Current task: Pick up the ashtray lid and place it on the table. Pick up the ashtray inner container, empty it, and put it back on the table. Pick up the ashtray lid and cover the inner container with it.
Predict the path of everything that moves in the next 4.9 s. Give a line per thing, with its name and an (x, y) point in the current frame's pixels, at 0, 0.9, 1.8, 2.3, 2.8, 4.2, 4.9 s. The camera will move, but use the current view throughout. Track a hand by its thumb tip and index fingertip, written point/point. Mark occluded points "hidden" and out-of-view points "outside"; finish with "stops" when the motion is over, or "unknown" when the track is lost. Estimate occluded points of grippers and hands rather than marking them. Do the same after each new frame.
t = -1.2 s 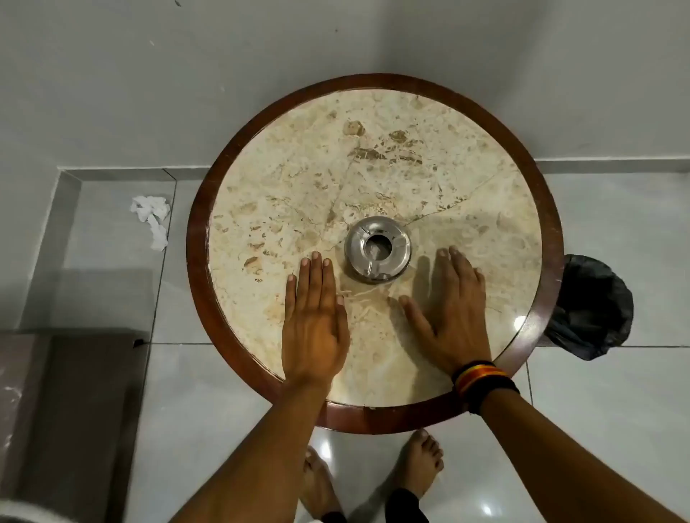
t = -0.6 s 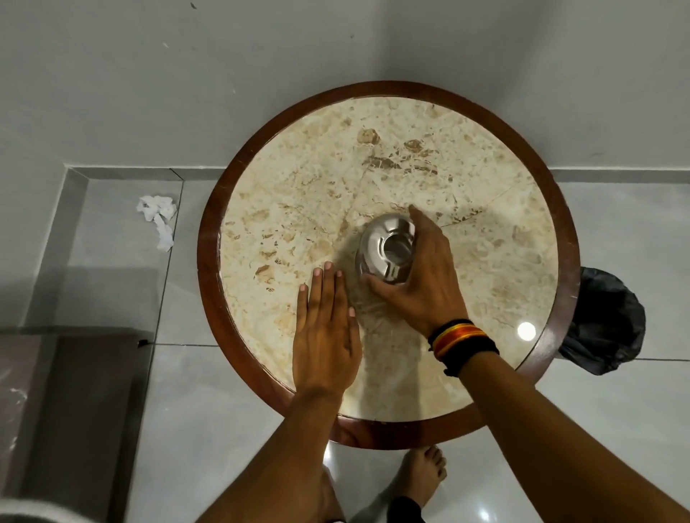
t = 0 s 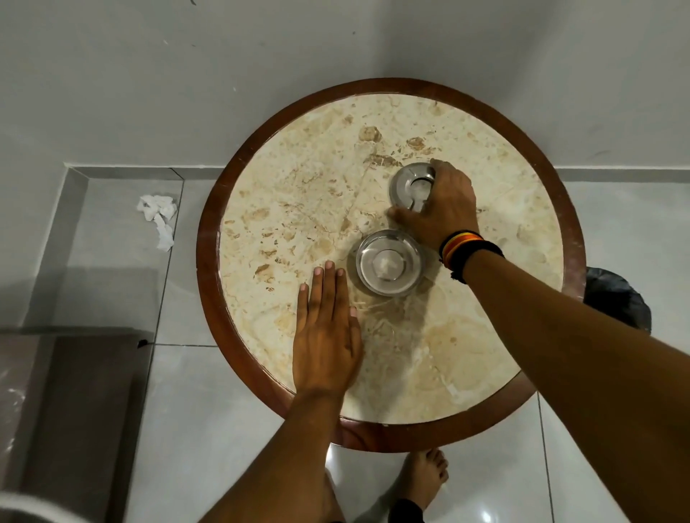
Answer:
steel ashtray lid with center hole: (417, 189) (424, 193) (424, 193) (424, 193) (424, 193) (415, 194) (384, 269)
round steel ashtray inner container: (388, 263) (613, 281) (620, 341) (677, 273) (396, 268) (396, 274) hidden
left hand: (350, 309)/(336, 272) (389, 299)/(382, 259) (388, 297)/(384, 254) (389, 295)/(383, 255) (331, 315)/(322, 277) stops
right hand: (392, 206)/(435, 164) (623, 329)/(616, 317) (626, 362)/(623, 357) outside/(680, 291) (413, 310)/(408, 301) (379, 213)/(422, 176) (363, 302)/(381, 228)

